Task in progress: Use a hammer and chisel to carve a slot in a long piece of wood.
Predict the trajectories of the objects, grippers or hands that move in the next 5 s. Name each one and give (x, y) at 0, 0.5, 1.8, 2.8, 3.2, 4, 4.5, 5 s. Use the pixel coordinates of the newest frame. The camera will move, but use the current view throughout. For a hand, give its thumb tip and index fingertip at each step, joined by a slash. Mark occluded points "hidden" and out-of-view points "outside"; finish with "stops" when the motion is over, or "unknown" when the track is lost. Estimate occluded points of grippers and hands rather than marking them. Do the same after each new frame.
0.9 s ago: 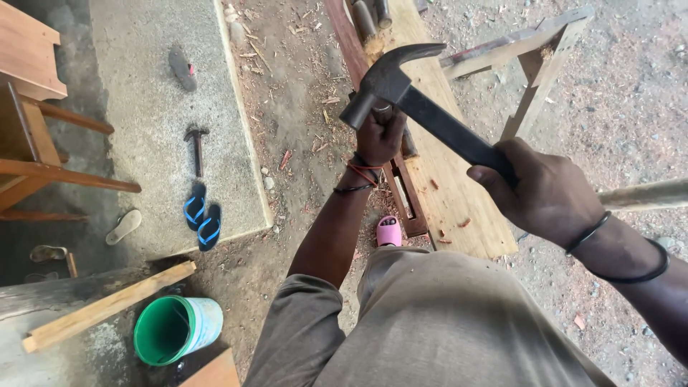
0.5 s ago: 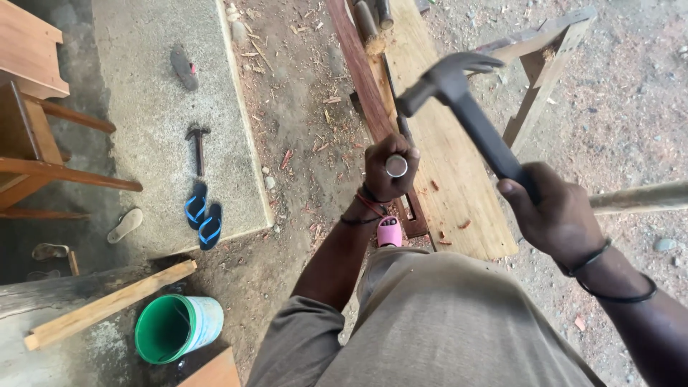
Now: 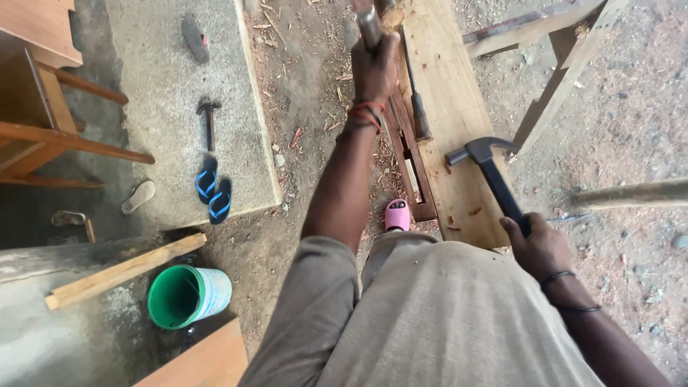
claw hammer with black handle: (497, 185) (490, 195) (490, 194) (513, 103) (443, 101) (436, 101) (437, 108) (438, 107)
chisel with metal-ringed handle: (376, 56) (379, 88) (376, 64) (377, 85) (384, 94) (379, 95) (379, 103) (381, 102)
left hand: (399, 43)/(395, 62) (363, 42)/(379, 66) (380, 41)/(386, 56) (399, 70)/(389, 75) (406, 82)/(393, 87) (400, 90)/(387, 102) (402, 93)/(391, 99) (404, 90)/(393, 100)
right hand: (503, 224)/(522, 227) (496, 232)/(516, 233) (497, 228)/(516, 235) (522, 169)/(536, 172) (480, 150)/(510, 136) (470, 158)/(501, 151) (472, 155)/(503, 150) (471, 141)/(505, 132)

